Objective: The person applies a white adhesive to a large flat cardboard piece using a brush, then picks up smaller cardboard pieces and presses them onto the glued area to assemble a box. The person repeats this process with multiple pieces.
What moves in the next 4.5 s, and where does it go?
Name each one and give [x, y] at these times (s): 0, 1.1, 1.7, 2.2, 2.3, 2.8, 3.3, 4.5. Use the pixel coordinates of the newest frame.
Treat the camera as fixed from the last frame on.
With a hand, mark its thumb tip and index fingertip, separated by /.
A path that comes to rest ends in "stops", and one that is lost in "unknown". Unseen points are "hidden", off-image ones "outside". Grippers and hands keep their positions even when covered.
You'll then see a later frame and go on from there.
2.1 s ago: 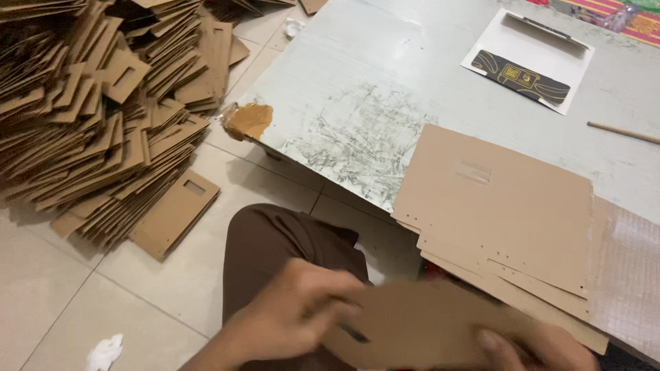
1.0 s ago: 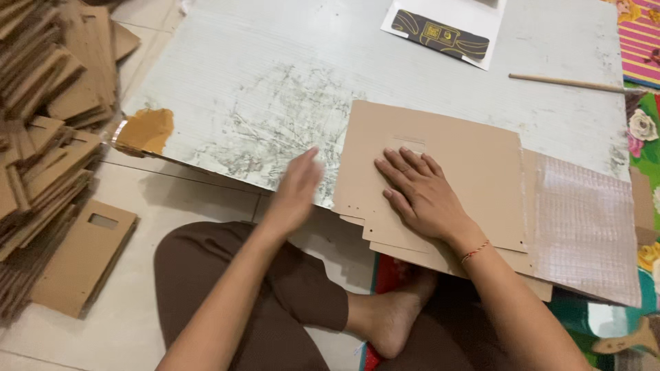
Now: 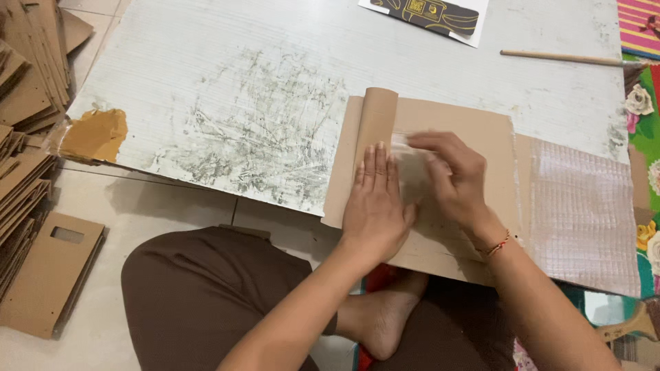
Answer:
brown cardboard piece with window: [433, 183] [461, 174] [392, 186] [366, 202] [368, 197] [364, 197] [370, 197] hidden
left hand: [419, 201]/[391, 163] [362, 182]/[350, 142] [343, 193]/[337, 161] [345, 211]/[346, 176] [343, 211]/[343, 170] [341, 213]/[342, 168] [365, 286]/[367, 217] unknown
right hand: [419, 159]/[400, 149] [465, 287]/[461, 246] [417, 300]/[414, 278] [420, 226]/[410, 170] [390, 228]/[386, 185] [380, 234]/[364, 195] [366, 163]/[377, 120] outside/[457, 328]

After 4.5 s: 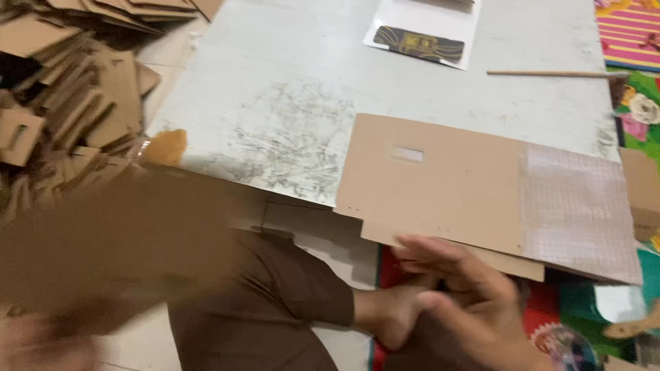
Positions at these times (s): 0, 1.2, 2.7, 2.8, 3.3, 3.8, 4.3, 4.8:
brown cardboard piece with window: [433, 185] [433, 185] [502, 152] [478, 153] [382, 177] [382, 180] [382, 178] [384, 174]
right hand: [432, 294]/[428, 260] [392, 197]/[379, 171] [420, 294]/[402, 288] [444, 278]/[432, 263] [414, 209]/[418, 153] [392, 211]/[390, 175] [395, 228]/[390, 187] [373, 148]/[373, 116]

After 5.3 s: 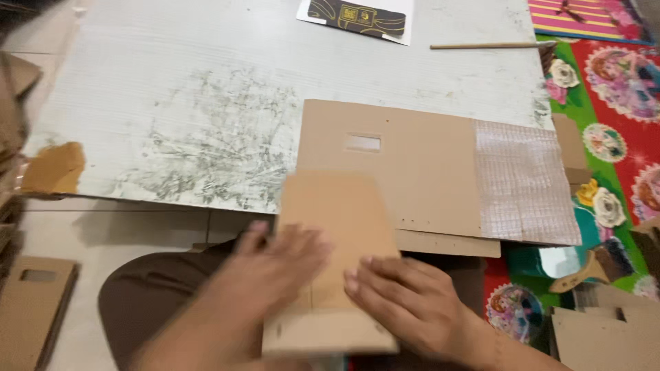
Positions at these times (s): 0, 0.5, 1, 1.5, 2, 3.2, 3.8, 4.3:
brown cardboard piece with window: [332, 263] outside [35, 312] stops
brown cardboard piece with window: [397, 170] [397, 170] [397, 170] [397, 170] [391, 171] [406, 179] [337, 180] [331, 175]
left hand: [299, 352]/[317, 246] [126, 315]/[124, 305] [52, 283]/[55, 285] [280, 137]/[280, 132] [372, 187]/[353, 154] [338, 196]/[332, 165] [316, 209]/[323, 174] [330, 229]/[336, 195]
right hand: [384, 314]/[352, 287] [431, 269]/[400, 242] [362, 192]/[349, 173] [351, 192]/[332, 168] [378, 164]/[359, 156] [450, 242]/[447, 216] [356, 196]/[361, 154] [346, 194]/[350, 159]

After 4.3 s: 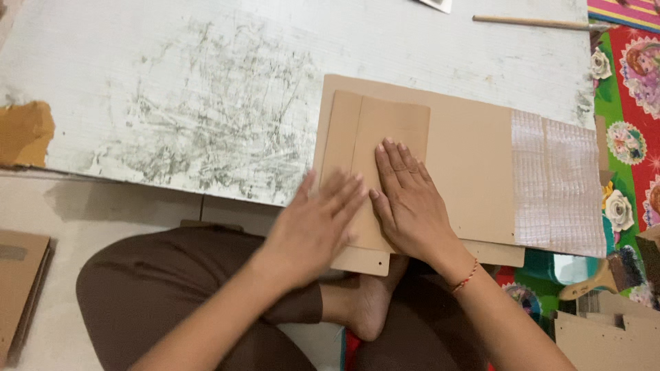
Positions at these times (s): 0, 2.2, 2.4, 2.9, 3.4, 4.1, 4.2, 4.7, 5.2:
brown cardboard piece with window: [371, 180] outside outside stops
brown cardboard piece with window: [466, 170] [466, 170] [466, 170] [466, 170] [457, 181] [444, 182] [450, 182] [521, 192] [453, 208]
left hand: [350, 231]/[359, 191] [371, 330]/[393, 296] [170, 307]/[162, 280] [288, 165]/[281, 145] [331, 138]/[349, 136] [416, 202]/[384, 169] [403, 191]/[387, 175] [406, 194]/[433, 170] [365, 211]/[369, 181]
right hand: [370, 190]/[377, 149] [474, 322]/[454, 283] [426, 262]/[411, 241] [381, 198]/[363, 166] [382, 194]/[362, 162] [371, 118]/[353, 97] [369, 114]/[356, 86] [420, 345]/[405, 329] [478, 265]/[488, 237]

